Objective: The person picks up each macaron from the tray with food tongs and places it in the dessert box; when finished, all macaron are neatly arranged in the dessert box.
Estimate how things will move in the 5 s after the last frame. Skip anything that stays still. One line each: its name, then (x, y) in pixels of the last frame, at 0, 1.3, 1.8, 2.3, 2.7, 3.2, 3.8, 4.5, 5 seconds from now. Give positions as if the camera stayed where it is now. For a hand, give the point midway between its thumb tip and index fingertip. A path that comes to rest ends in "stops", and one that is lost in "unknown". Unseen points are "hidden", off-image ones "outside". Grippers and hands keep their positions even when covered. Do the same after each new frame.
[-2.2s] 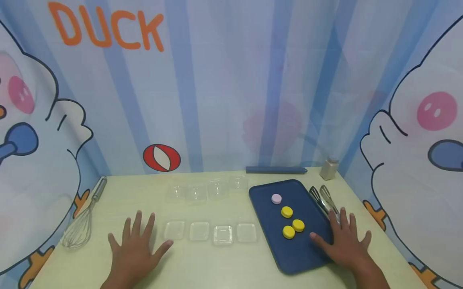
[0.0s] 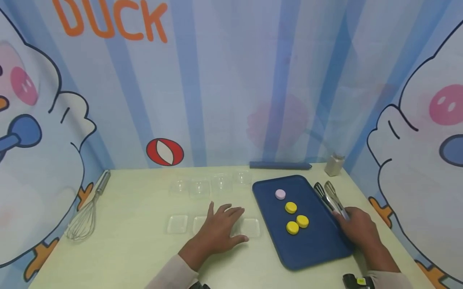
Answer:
metal food tongs: (333, 202) (335, 201) (332, 197) (323, 205) (318, 209) (314, 210) (312, 211) (312, 211) (308, 209)
right hand: (330, 209) (337, 208) (335, 202) (322, 206) (316, 208) (313, 210) (312, 211) (311, 210) (309, 208)

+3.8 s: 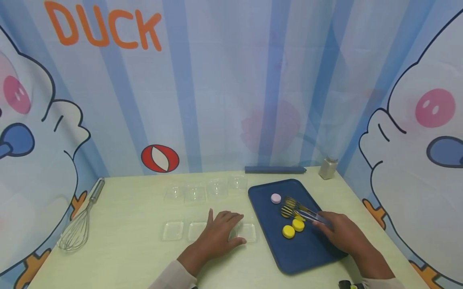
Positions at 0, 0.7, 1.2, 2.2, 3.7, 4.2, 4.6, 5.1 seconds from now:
metal food tongs: (307, 214) (308, 214) (304, 212) (274, 224) (267, 229) (267, 231) (267, 230) (276, 218)
yellow macaron: (287, 211) (287, 210) (284, 206) (254, 219) (249, 226) (248, 229) stops
right hand: (308, 214) (307, 213) (305, 211) (280, 222) (273, 227) (273, 229) (272, 226) (282, 217)

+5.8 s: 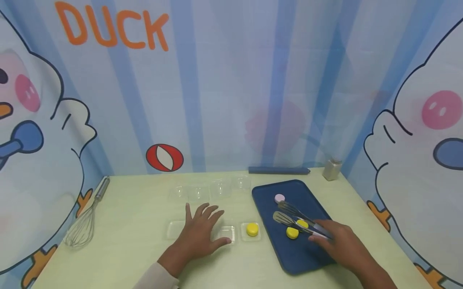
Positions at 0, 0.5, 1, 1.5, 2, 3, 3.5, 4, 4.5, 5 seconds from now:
metal food tongs: (302, 222) (321, 222) (326, 224) (327, 226) (325, 228) (325, 225) (317, 222) (292, 223) (269, 220) (253, 221)
yellow macaron: (302, 225) (302, 225) (302, 225) (302, 225) (301, 224) (301, 220) (294, 216) (271, 219) (248, 217) (233, 220)
right hand: (303, 224) (323, 223) (327, 227) (326, 228) (325, 229) (325, 225) (317, 223) (297, 223) (275, 218) (260, 219)

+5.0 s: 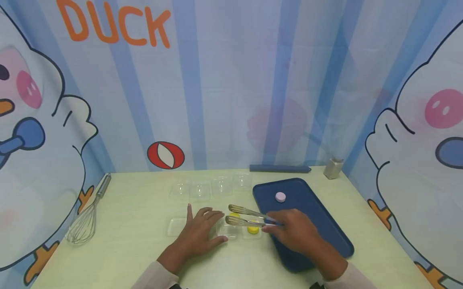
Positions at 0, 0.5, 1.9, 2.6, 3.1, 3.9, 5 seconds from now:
metal food tongs: (254, 218) (247, 224) (247, 226) (255, 222) (271, 223) (305, 225) (315, 228)
yellow macaron: (234, 218) (227, 223) (227, 226) stops
left hand: (225, 219) (226, 218) (226, 218) (215, 216) (206, 218) stops
right hand: (261, 217) (254, 221) (252, 224) (260, 220) (277, 221) (307, 224) (314, 228)

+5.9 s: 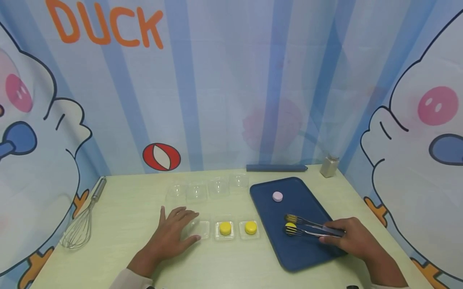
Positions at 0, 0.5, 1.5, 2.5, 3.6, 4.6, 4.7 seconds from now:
metal food tongs: (313, 227) (313, 227) (306, 222) (280, 214) (229, 212) (220, 223) (219, 223)
yellow macaron: (291, 228) (290, 227) (284, 220) (259, 212) (211, 212) (202, 222) (201, 223)
right hand: (312, 228) (312, 227) (307, 222) (286, 214) (238, 211) (227, 220) (227, 222)

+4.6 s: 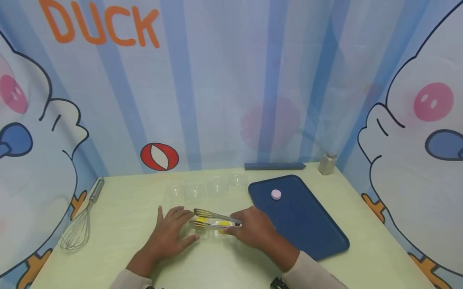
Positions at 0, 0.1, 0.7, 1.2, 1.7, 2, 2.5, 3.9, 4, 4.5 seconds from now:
metal food tongs: (219, 222) (218, 222) (217, 224) (216, 224) (218, 223) (223, 218) (250, 209) (285, 195) (286, 196) (292, 198)
left hand: (199, 218) (199, 218) (199, 217) (199, 217) (198, 217) (196, 216) (179, 217) stops
right hand: (226, 219) (226, 221) (223, 222) (223, 223) (226, 224) (231, 217) (255, 208) (288, 197) (289, 198) (293, 200)

